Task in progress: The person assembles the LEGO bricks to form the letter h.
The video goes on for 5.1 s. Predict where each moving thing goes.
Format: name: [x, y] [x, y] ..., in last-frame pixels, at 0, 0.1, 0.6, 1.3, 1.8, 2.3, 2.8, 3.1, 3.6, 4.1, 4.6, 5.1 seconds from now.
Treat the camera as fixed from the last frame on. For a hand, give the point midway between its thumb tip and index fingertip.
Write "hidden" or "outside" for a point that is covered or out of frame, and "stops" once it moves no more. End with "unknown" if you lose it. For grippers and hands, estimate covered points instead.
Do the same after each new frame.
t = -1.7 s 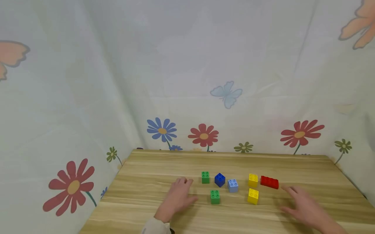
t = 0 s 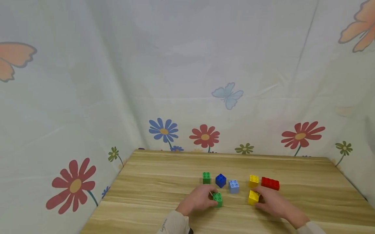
yellow square LEGO brick: [254, 198] [253, 197] [246, 196] [232, 193] [222, 194] [219, 193] stops
right hand: [247, 197] [246, 197] [238, 194] [226, 192] [217, 192] [213, 191] stops

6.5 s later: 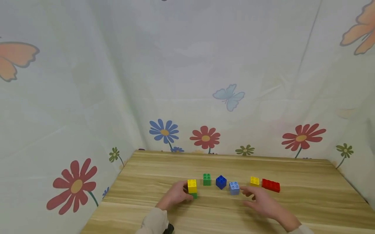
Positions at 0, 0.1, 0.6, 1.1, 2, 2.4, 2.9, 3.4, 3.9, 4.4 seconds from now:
green square LEGO brick: [194, 195] [192, 194] [188, 187] [183, 181] [179, 180] stops
yellow square LEGO brick: [192, 186] [190, 185] [185, 179] [181, 174] stops
left hand: [190, 192] [189, 190] [183, 183] [179, 180] [174, 181] [181, 185] [195, 181] [200, 178] [202, 177] [204, 179]
right hand: [235, 194] [236, 194] [237, 195] [237, 195] [240, 195] [244, 189] [246, 181] [248, 178] [247, 180] [244, 183]

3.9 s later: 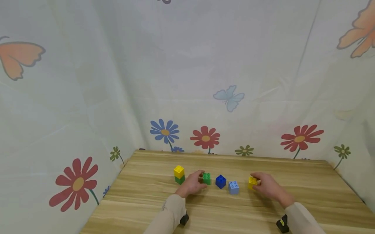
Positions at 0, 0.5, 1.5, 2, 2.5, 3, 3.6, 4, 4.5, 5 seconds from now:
green square LEGO brick: [206, 179] [208, 180] [207, 183] [206, 184] [206, 184] [206, 184] [206, 185] [205, 185] [207, 187] [207, 188]
yellow square LEGO brick: [253, 182] [250, 185] [249, 186] [247, 187] [237, 188] [225, 187] [214, 184] [210, 181] [207, 180] [207, 179]
right hand: [246, 179] [243, 182] [242, 185] [239, 185] [230, 184] [219, 185] [209, 182] [205, 178] [203, 177] [201, 176]

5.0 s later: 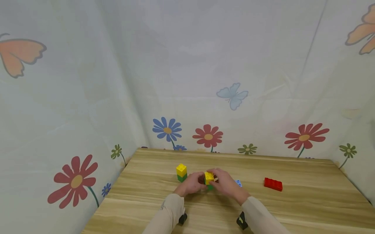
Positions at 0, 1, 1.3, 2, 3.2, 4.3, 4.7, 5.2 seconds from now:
green square LEGO brick: [210, 187] [210, 186] [210, 186] [211, 187] [215, 190] stops
left hand: [204, 182] [205, 181] [205, 181] [206, 181] [210, 185] stops

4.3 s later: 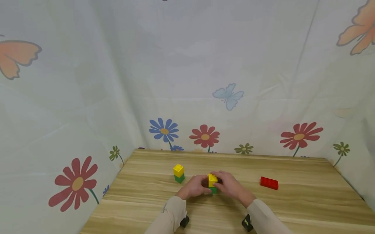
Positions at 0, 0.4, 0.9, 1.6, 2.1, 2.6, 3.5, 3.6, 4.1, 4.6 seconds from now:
left hand: [208, 185] [208, 184] [208, 185] [208, 185] [208, 185] [208, 185] [201, 184] [199, 184] [187, 184] [175, 180]
right hand: [207, 177] [207, 177] [207, 177] [207, 177] [207, 178] [207, 178] [217, 177] [219, 177] [234, 179] [250, 179]

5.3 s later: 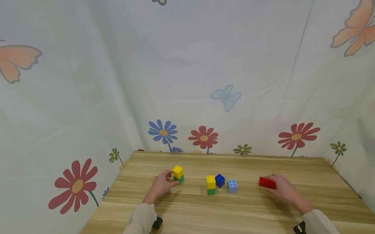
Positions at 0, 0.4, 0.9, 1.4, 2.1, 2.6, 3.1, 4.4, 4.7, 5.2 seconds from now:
green square LEGO brick: [179, 179] [179, 179] [180, 178] [182, 180] [187, 187] [192, 193] [199, 199] [215, 209] stops
yellow square LEGO brick: [178, 172] [178, 172] [178, 172] [179, 172] [185, 178] [190, 184] [198, 189] [215, 199] stops
long red LEGO brick: [268, 183] [268, 184] [267, 182] [265, 183] [264, 185] [260, 186] [253, 188] [235, 193] [231, 193] [226, 195]
left hand: [173, 176] [176, 174] [177, 173] [177, 173] [183, 179] [188, 185] [196, 189] [213, 200] stops
right hand: [258, 183] [260, 183] [259, 181] [257, 181] [257, 183] [251, 184] [245, 187] [227, 192] [223, 193] [218, 195]

